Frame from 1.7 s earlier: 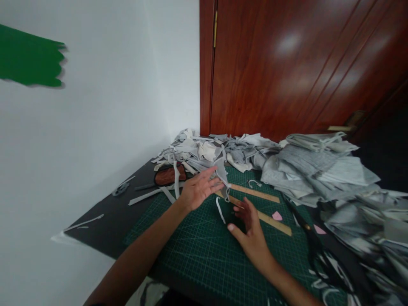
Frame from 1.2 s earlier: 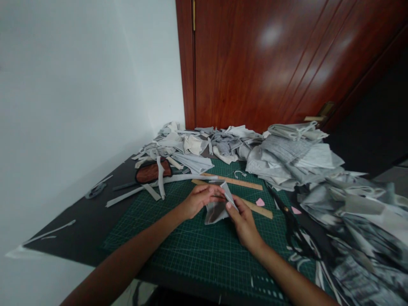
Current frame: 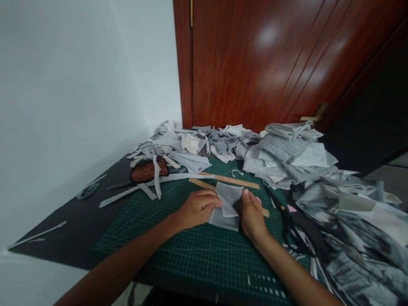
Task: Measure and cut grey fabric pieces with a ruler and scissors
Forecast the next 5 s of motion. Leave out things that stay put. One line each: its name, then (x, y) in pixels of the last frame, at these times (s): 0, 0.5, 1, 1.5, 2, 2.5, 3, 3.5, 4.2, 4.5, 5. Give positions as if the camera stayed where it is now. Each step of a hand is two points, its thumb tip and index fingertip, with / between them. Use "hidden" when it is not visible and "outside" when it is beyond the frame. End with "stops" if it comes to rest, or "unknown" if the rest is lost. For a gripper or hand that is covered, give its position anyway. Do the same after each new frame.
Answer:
grey rectangular fabric piece: (227, 207) (242, 204) (239, 204) (230, 209) (226, 207) (226, 232) (224, 231) (220, 228) stops
wooden ruler: (204, 184) (204, 184) (204, 184) (204, 184) (204, 184) (204, 184) (235, 204) (234, 210) (226, 240) (226, 241) (228, 246)
thin curled white fabric strip: hidden (205, 203) (180, 185) stops
left hand: (221, 202)/(224, 208) (211, 207)/(215, 203) (205, 189)/(208, 176) (218, 215)/(201, 215) (236, 274)/(244, 229) outside/(227, 252) outside/(237, 248) outside/(235, 242) (228, 253)/(226, 227) (217, 235)/(223, 233) (228, 248)/(235, 235)
right hand: (244, 188)/(237, 196) (273, 179)/(267, 183) (261, 179)/(257, 181) (261, 188)/(265, 193) (249, 195)/(243, 192) (236, 202)/(237, 200) (250, 198)/(244, 196) (236, 205)/(237, 208) (231, 222)/(229, 222) (232, 223)/(228, 224) (232, 220)/(227, 220)

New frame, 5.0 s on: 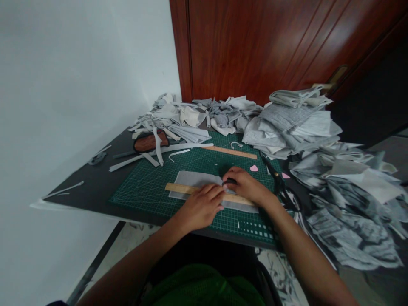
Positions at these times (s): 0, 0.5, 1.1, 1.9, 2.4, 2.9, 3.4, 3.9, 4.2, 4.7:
wooden ruler: (217, 196) (216, 199) (210, 202) (211, 196) (216, 194) (216, 196) (214, 196) (219, 197) (214, 197) (213, 199)
left hand: (220, 203)/(227, 194) (226, 221)/(230, 205) (225, 227)/(229, 208) (221, 218)/(229, 208) (216, 209)/(228, 202) (189, 192)/(197, 182) (191, 196)/(196, 194) (178, 187)/(184, 186) (176, 186)/(180, 187) (172, 192)/(176, 188)
right hand: (226, 184)/(221, 184) (224, 185)/(221, 185) (225, 183)/(222, 182) (223, 180)/(226, 183) (226, 185)/(228, 186) (227, 202)/(225, 202) (230, 204)/(228, 203) (233, 205)/(234, 204) stops

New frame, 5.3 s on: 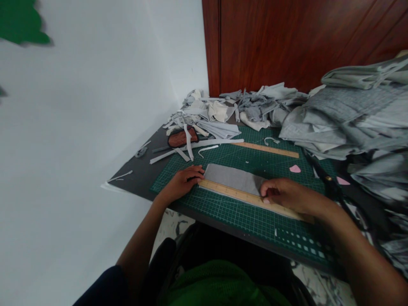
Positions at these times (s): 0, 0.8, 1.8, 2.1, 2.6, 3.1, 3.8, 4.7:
left hand: (201, 179)/(205, 180) (220, 189)/(228, 184) (246, 193)/(251, 194) (247, 193)/(251, 195) (248, 194)/(249, 196) (248, 196)/(248, 199) (248, 197)/(249, 199) (237, 190)/(247, 196)

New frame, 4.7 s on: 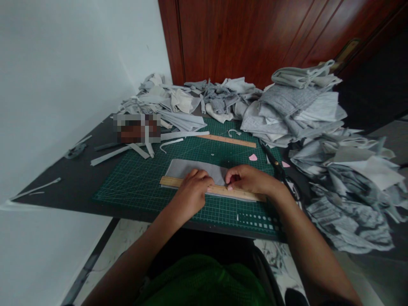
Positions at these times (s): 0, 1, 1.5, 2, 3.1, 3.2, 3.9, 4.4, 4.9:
pink tailor's chalk: (253, 157) (247, 154) (243, 153) (232, 161) (215, 171) (209, 184) hidden hidden hidden
left hand: (203, 187)/(213, 191) (200, 194)/(211, 195) (204, 193)/(211, 193) (207, 192)/(211, 193) (204, 179)/(204, 189) (203, 175)/(203, 187) (203, 170)/(206, 182) (206, 171)/(207, 184) (208, 172)/(205, 192)
right hand: (229, 189)/(228, 188) (253, 159)/(251, 159) (240, 151)/(241, 154) (227, 162)/(228, 162) (216, 174)/(212, 174) (212, 185)/(205, 183) (204, 198)/(194, 192) (199, 196)/(195, 195) (205, 198)/(199, 195)

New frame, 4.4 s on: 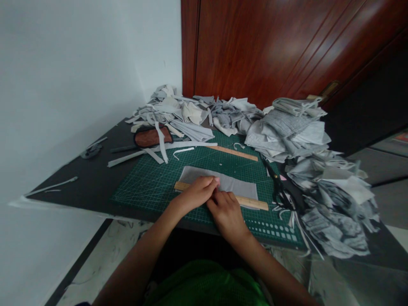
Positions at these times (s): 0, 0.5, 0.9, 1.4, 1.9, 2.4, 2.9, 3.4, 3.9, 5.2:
left hand: (220, 179)/(219, 191) (223, 179)/(217, 197) (223, 179)/(222, 197) (224, 180)/(219, 199) (224, 181)/(220, 198) (218, 194)/(217, 199) (220, 189)/(217, 195) (200, 199)/(206, 200) (205, 201)/(207, 202) (169, 194)/(177, 194)
right hand: (211, 201)/(206, 201) (216, 204)/(210, 201) (228, 207)/(223, 208) (262, 215)/(250, 212) (273, 220)/(258, 214) (226, 194)/(219, 190) (205, 233)/(220, 199) (210, 246)/(216, 199) (215, 244)/(217, 200) (218, 243)/(219, 200)

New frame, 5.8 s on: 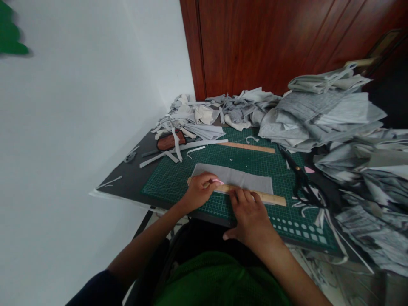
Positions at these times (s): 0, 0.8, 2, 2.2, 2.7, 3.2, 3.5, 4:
wooden ruler: (235, 190) (233, 191) (227, 190) stops
pink tailor's chalk: (217, 181) (238, 180) (224, 190) hidden hidden hidden hidden hidden
left hand: (220, 183)/(221, 185) (225, 182)/(227, 178) (215, 168)/(223, 181) stops
right hand: (227, 238)/(230, 192) (241, 180)/(239, 173) (225, 193)/(219, 190) (227, 196)/(217, 190) (225, 196)/(214, 191) (222, 196)/(213, 194) (221, 196)/(216, 196) (235, 198)/(231, 198)

